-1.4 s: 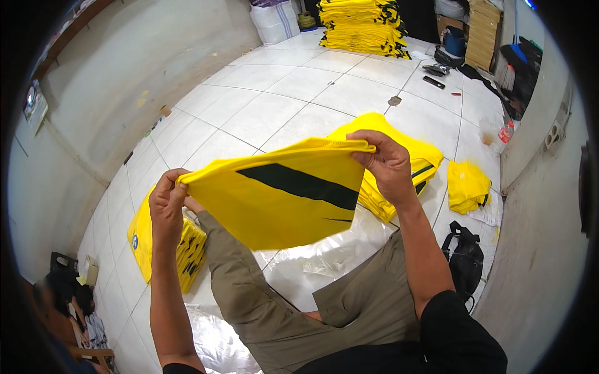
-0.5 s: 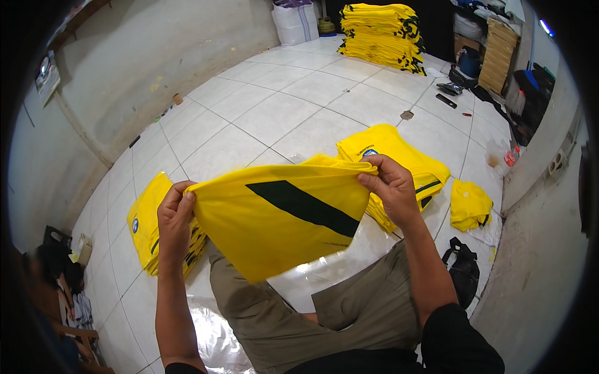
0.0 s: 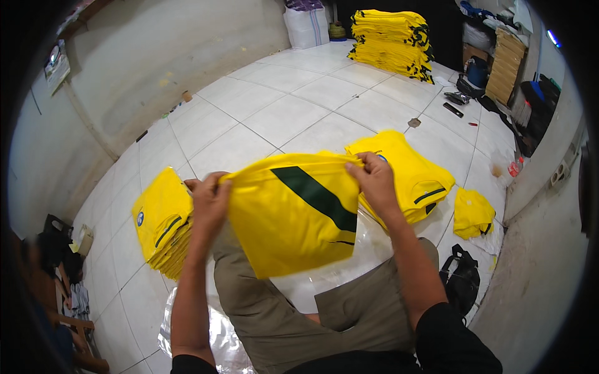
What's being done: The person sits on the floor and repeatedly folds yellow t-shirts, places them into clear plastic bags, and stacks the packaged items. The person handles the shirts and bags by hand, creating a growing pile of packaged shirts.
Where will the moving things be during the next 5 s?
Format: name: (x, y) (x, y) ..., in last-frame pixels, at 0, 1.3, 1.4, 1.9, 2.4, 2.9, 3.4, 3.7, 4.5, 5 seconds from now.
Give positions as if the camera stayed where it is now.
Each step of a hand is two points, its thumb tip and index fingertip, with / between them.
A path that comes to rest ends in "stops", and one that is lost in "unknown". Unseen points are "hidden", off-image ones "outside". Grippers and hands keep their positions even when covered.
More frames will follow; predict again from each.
yellow t-shirt with dark stripe: (294, 211) (265, 267) (257, 269) (302, 268) (353, 220) (382, 207) (350, 223) (339, 236) (335, 258) (330, 250)
clear plastic bag: (367, 245) (367, 245) (367, 245) (367, 245) (367, 245) (292, 206) (285, 208) (285, 214) (285, 208) (290, 212)
left hand: (229, 183)/(228, 180) (270, 245)/(255, 223) (253, 240)/(234, 218) (269, 245)/(267, 221) (261, 194)/(250, 180) (296, 241)/(283, 222) (297, 242)/(294, 240) (302, 245)/(301, 245) (306, 245)/(305, 241) (285, 247)/(274, 245)
right hand: (347, 168)/(349, 163) (294, 291)/(281, 267) (295, 281)/(289, 265) (293, 267)/(271, 239) (340, 210)/(326, 195) (379, 208)/(367, 201) (360, 208)/(344, 204) (342, 218)/(328, 218) (323, 242)/(314, 239) (335, 237)/(332, 241)

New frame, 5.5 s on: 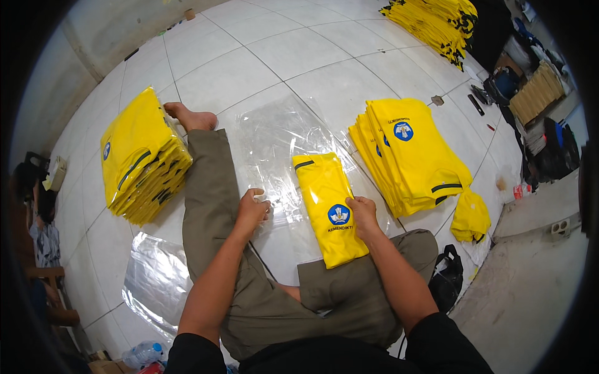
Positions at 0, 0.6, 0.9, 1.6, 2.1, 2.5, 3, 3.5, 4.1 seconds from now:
yellow t-shirt with dark stripe: (329, 208) (330, 192) (330, 192) (330, 192) (333, 192) (332, 193) (332, 193) (332, 193) (336, 190)
left hand: (269, 202)/(263, 192) (271, 192)/(263, 181) (269, 192)/(261, 181) (271, 191)/(262, 180) (272, 190)/(263, 179) (268, 191)/(260, 179) (269, 190)/(260, 179) (269, 190)/(260, 179) (277, 193)/(268, 181)
right hand: (346, 197)/(345, 199) (353, 228)/(368, 225) (359, 232)/(368, 226) (353, 218)/(357, 219) (358, 216)/(358, 215) (356, 216)/(357, 215) (356, 216)/(356, 215) (354, 208)/(354, 210) (353, 178)/(340, 178)

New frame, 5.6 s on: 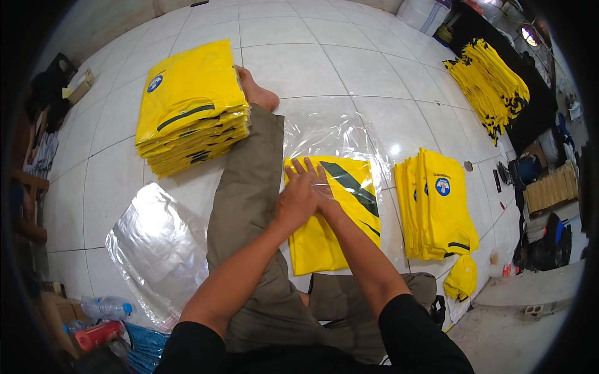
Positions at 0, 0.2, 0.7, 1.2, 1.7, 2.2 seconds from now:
clear plastic bag: (329, 152) (330, 152) (334, 156) (346, 166) (344, 163) (338, 181)
left hand: (315, 192)/(310, 179) (297, 180)/(283, 174) (290, 189)/(276, 176) (298, 201)/(292, 201) (291, 206)/(293, 212) (287, 226)/(283, 232)
right hand: (294, 187)/(290, 167) (304, 207)/(308, 184) (369, 193)/(372, 196) (383, 208)/(377, 213) (378, 225)/(377, 228) (376, 244)/(375, 246)

